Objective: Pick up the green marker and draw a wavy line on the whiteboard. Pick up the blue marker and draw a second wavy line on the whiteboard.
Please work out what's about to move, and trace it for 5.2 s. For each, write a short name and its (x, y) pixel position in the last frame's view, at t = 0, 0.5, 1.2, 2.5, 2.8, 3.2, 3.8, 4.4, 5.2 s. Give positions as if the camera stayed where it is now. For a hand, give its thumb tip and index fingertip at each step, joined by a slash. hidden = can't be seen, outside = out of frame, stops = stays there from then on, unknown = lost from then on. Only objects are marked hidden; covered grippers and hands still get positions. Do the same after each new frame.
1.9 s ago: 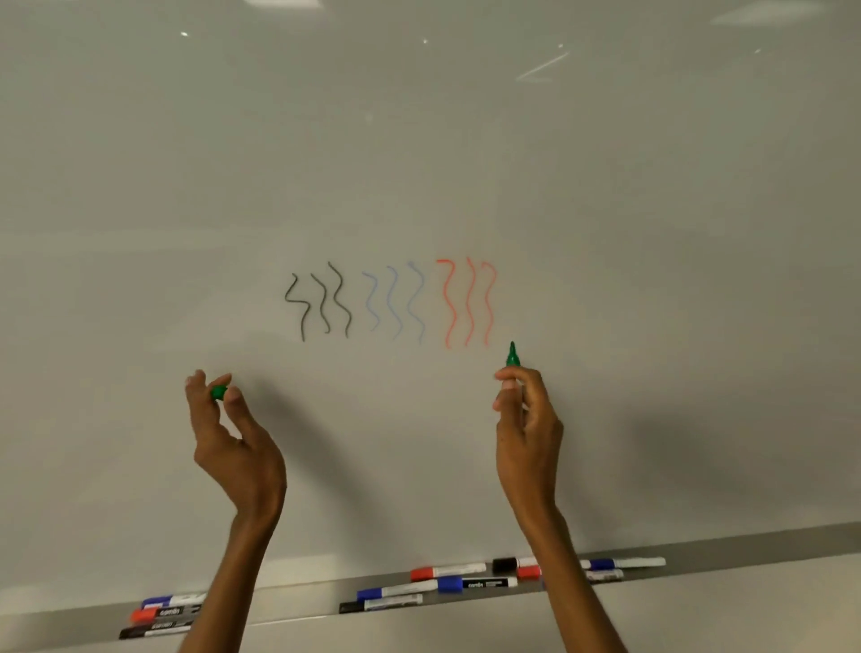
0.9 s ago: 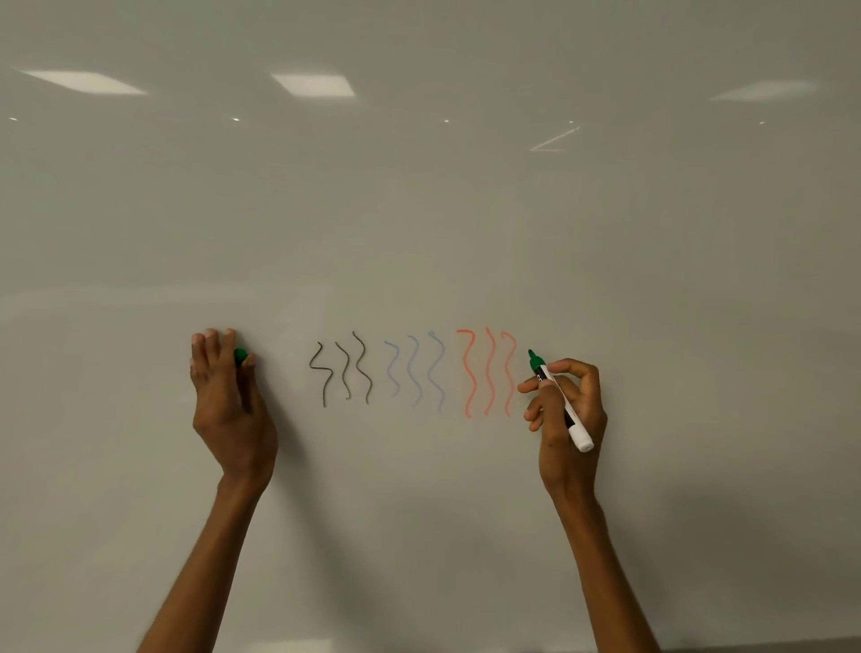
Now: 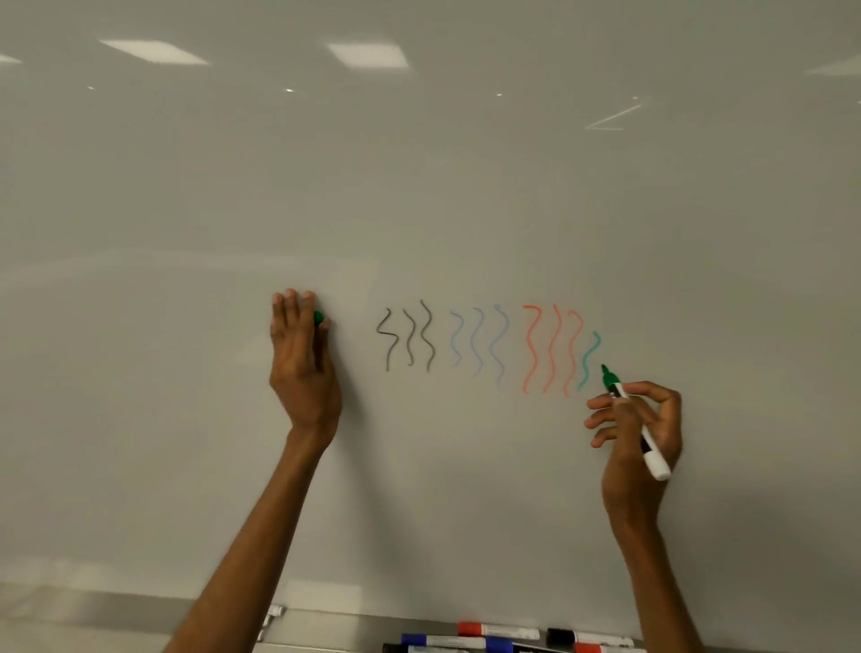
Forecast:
green marker: (636, 424) (630, 402) (640, 402) (417, 572) (404, 590) (370, 601) (304, 618) (300, 625) (312, 624)
green marker cap: (319, 318) (316, 321) (315, 321) (368, 554) (366, 573) (338, 585) (274, 621) stops
blue marker: (447, 642) (447, 642) (447, 642) (447, 642) (447, 642) (447, 642) (447, 642) (447, 642) (434, 615)
blue marker cap: (414, 640) (414, 640) (414, 640) (414, 640) (414, 640) (414, 640) (414, 640) (415, 626) (415, 608)
left hand: (319, 323)/(300, 296) (317, 326)/(299, 298) (317, 326)/(301, 299) (356, 546)/(372, 547) (354, 565)/(374, 561) (330, 580)/(351, 581) (273, 622)/(270, 627) (296, 621)/(297, 624) (402, 602)/(400, 598)
right hand: (623, 400)/(625, 393) (619, 376)/(625, 377) (630, 377)/(636, 378) (411, 555)/(394, 559) (393, 566)/(378, 565) (361, 571)/(347, 591) (318, 624)/(320, 619) (377, 617)/(372, 610) (442, 631)/(440, 614)

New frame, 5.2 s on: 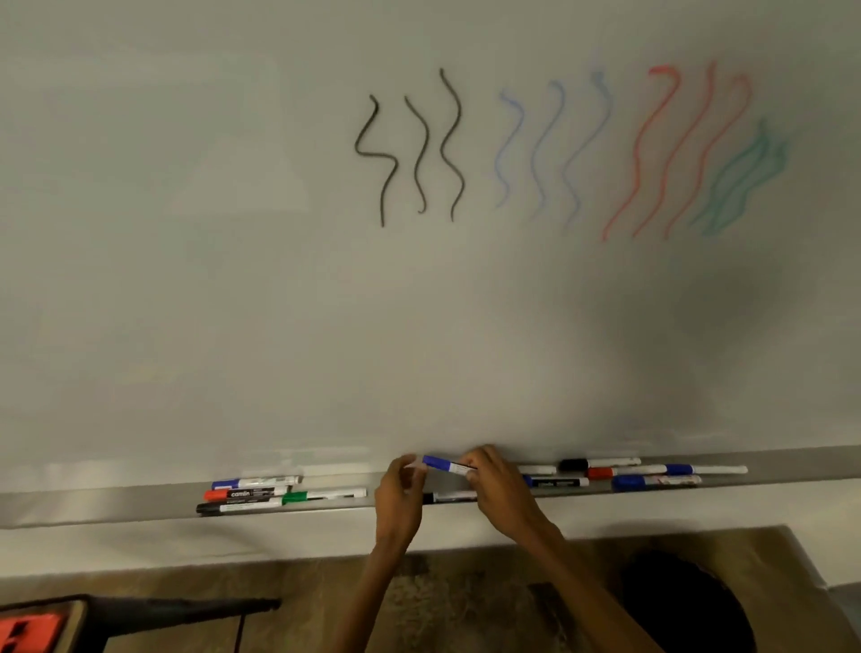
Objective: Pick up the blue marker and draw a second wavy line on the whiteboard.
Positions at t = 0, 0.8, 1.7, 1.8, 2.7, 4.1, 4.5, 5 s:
blue marker: (457, 469) (521, 410) (535, 420) (531, 423) (531, 409) (444, 313) (453, 364) (483, 333)
blue marker cap: (436, 462) (502, 391) (516, 396) (511, 399) (310, 314) (270, 259) stops
left hand: (425, 465)/(420, 459) (499, 399)/(516, 389) (549, 406)/(525, 393) (527, 401)/(526, 398) (317, 322)/(320, 295) (261, 263)/(241, 237) (262, 262)/(239, 234) (264, 265)/(246, 237)
right hand: (467, 481)/(462, 466) (520, 412)/(493, 420) (565, 440)/(513, 444) (554, 443)/(511, 453) (518, 413)/(514, 412) (444, 303)/(449, 300) (450, 355)/(452, 355) (483, 324)/(486, 327)

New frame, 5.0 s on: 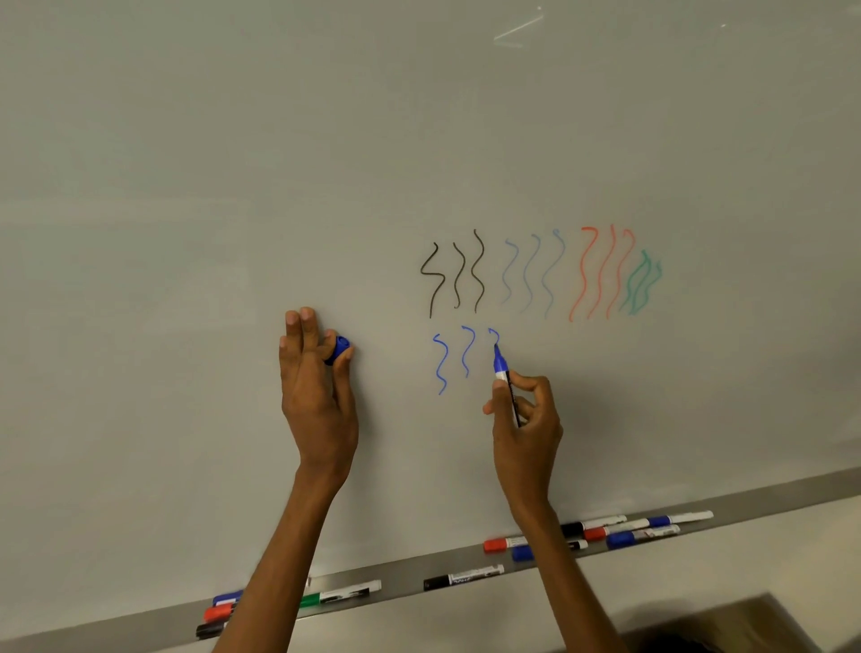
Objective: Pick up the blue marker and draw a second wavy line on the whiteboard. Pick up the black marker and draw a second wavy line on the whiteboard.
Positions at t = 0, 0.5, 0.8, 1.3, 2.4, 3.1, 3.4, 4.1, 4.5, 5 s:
blue marker: (506, 385) (508, 431) (446, 495) (422, 549) (411, 581) (348, 570) (347, 578) (342, 585) stops
blue marker cap: (338, 349) (331, 351) (348, 455) (377, 524) (383, 575) (324, 574) (323, 586) (314, 591) stops
black marker: (464, 576) (464, 576) (464, 576) (464, 576) (464, 576) (464, 576) (464, 576) (456, 583) (455, 574) (460, 521)
black marker cap: (436, 582) (436, 582) (436, 582) (436, 582) (436, 582) (436, 582) (436, 582) (432, 584) (435, 569) (449, 507)
left hand: (338, 351)/(321, 332) (336, 356)/(310, 327) (334, 447)/(353, 448) (358, 520)/(387, 522) (371, 569)/(382, 567) (311, 579)/(307, 567) (304, 594)/(313, 572) (415, 567)/(400, 571) (436, 569)/(433, 562) (438, 502)/(452, 497)
right hand: (502, 382)/(503, 385) (503, 433)/(508, 429) (441, 500)/(444, 490) (405, 554)/(407, 535) (397, 576)/(397, 572) (353, 580)/(343, 571) (356, 607)/(339, 581) (442, 582)/(447, 562) (459, 574)/(458, 566) (450, 517)/(448, 506)

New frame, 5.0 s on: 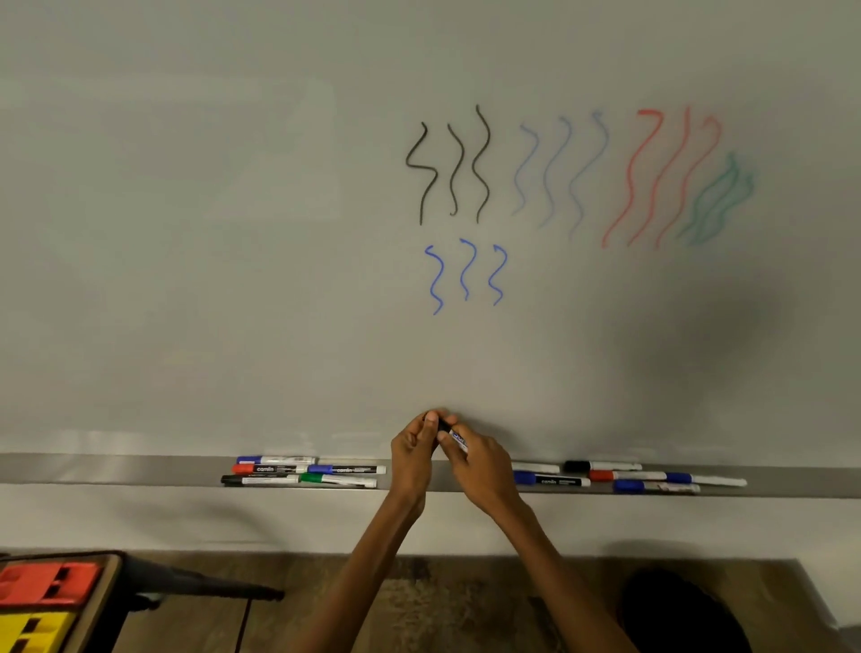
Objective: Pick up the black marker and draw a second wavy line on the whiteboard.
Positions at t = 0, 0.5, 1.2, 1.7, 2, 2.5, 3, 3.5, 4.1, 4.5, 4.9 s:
black marker: (456, 439) (457, 432) (481, 441) (553, 344) (573, 349) (580, 337) (556, 368) (585, 343) (606, 347) (588, 386) (567, 434)
black marker cap: (443, 425) (442, 415) (377, 393) (349, 291) (351, 264) (347, 267) (344, 270) (345, 268) (343, 270) (343, 268) (335, 270)
left hand: (432, 419)/(448, 417) (426, 406)/(447, 409) (393, 388)/(399, 384) (356, 299)/(328, 265) (349, 268)/(327, 236) (347, 269)/(325, 235) (346, 270)/(327, 235) (345, 271)/(325, 236) (346, 271)/(324, 238) (346, 271)/(318, 238) (335, 275)/(313, 240)
right hand: (442, 435)/(446, 423) (439, 424)/(449, 437) (461, 435)/(469, 464) (534, 370)/(510, 361) (525, 345)/(551, 326) (552, 305)/(555, 295) (533, 339)/(541, 338) (565, 312)/(574, 308) (586, 317)/(594, 314) (564, 356)/(573, 356) (550, 399)/(552, 399)

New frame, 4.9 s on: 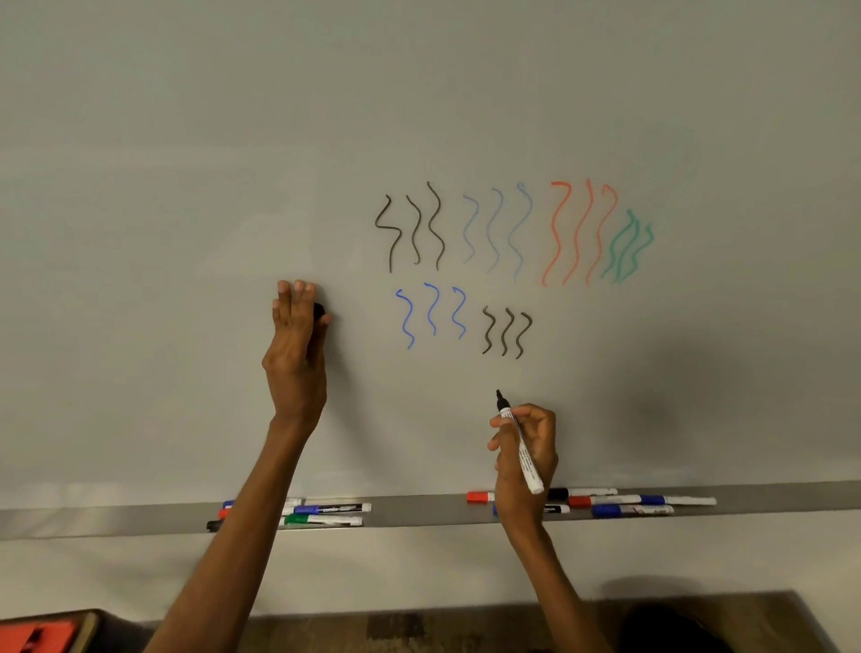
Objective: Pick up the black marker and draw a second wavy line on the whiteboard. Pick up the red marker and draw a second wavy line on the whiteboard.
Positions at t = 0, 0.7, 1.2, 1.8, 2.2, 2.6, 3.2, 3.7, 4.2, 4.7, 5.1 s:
black marker: (519, 443) (474, 446) (420, 488) (426, 498) (415, 511) (371, 497) (337, 498) stops
black marker cap: (319, 312) (355, 395) (373, 466) (384, 496) (374, 511) (341, 499) (313, 502) stops
red marker: (492, 497) (492, 497) (492, 497) (492, 497) (492, 497) (492, 497) (492, 497) (492, 497) (492, 497) (488, 503) (480, 474)
red marker cap: (476, 497) (476, 497) (476, 497) (476, 497) (476, 497) (476, 497) (476, 497) (476, 497) (476, 497) (470, 504) (467, 466)
left hand: (319, 317)/(300, 288) (346, 382)/(345, 381) (365, 458)/(377, 462) (372, 490)/(382, 491) (359, 508)/(373, 509) (329, 495)/(333, 499) (298, 502)/(302, 494) (332, 516)/(338, 507) (451, 507)/(447, 490) (464, 511)/(463, 491) (460, 458)/(472, 458)
right hand: (508, 416)/(510, 417) (453, 428)/(451, 428) (395, 481)/(395, 472) (404, 488)/(402, 490) (394, 503)/(389, 508) (382, 492)/(380, 501) (354, 493)/(355, 500) (381, 505)/(383, 504) (491, 524)/(502, 502) (488, 527)/(487, 509) (475, 480)/(473, 474)

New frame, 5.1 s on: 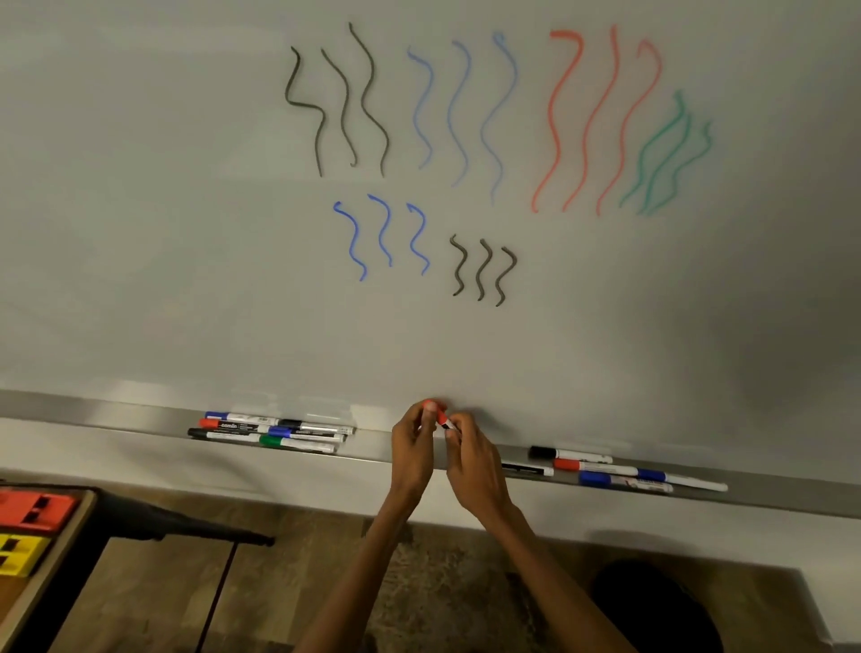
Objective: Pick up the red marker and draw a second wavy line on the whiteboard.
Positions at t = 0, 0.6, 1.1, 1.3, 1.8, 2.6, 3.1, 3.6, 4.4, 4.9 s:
red marker: (451, 425) (443, 412) (449, 472) (469, 447) (560, 329) (572, 334) (557, 331) (547, 367) (582, 375) (587, 369)
red marker cap: (439, 415) (439, 399) (394, 335) (350, 312) (203, 236) (282, 211) (287, 218) (285, 217) (276, 216) (286, 222)
left hand: (431, 407)/(446, 407) (423, 389)/(451, 401) (379, 326)/(404, 338) (340, 327)/(371, 330) (199, 236)/(206, 215) (271, 210)/(237, 172) (272, 214)/(238, 174) (272, 216)/(236, 172) (272, 216)/(244, 173) (274, 223)/(274, 197)
right hand: (444, 432)/(445, 424) (442, 407)/(433, 420) (429, 458)/(436, 499) (454, 437)/(450, 475) (562, 345)/(543, 325) (558, 310)/(532, 291) (542, 307)/(545, 285) (533, 345)/(535, 326) (571, 358)/(571, 342) (579, 355)/(577, 346)

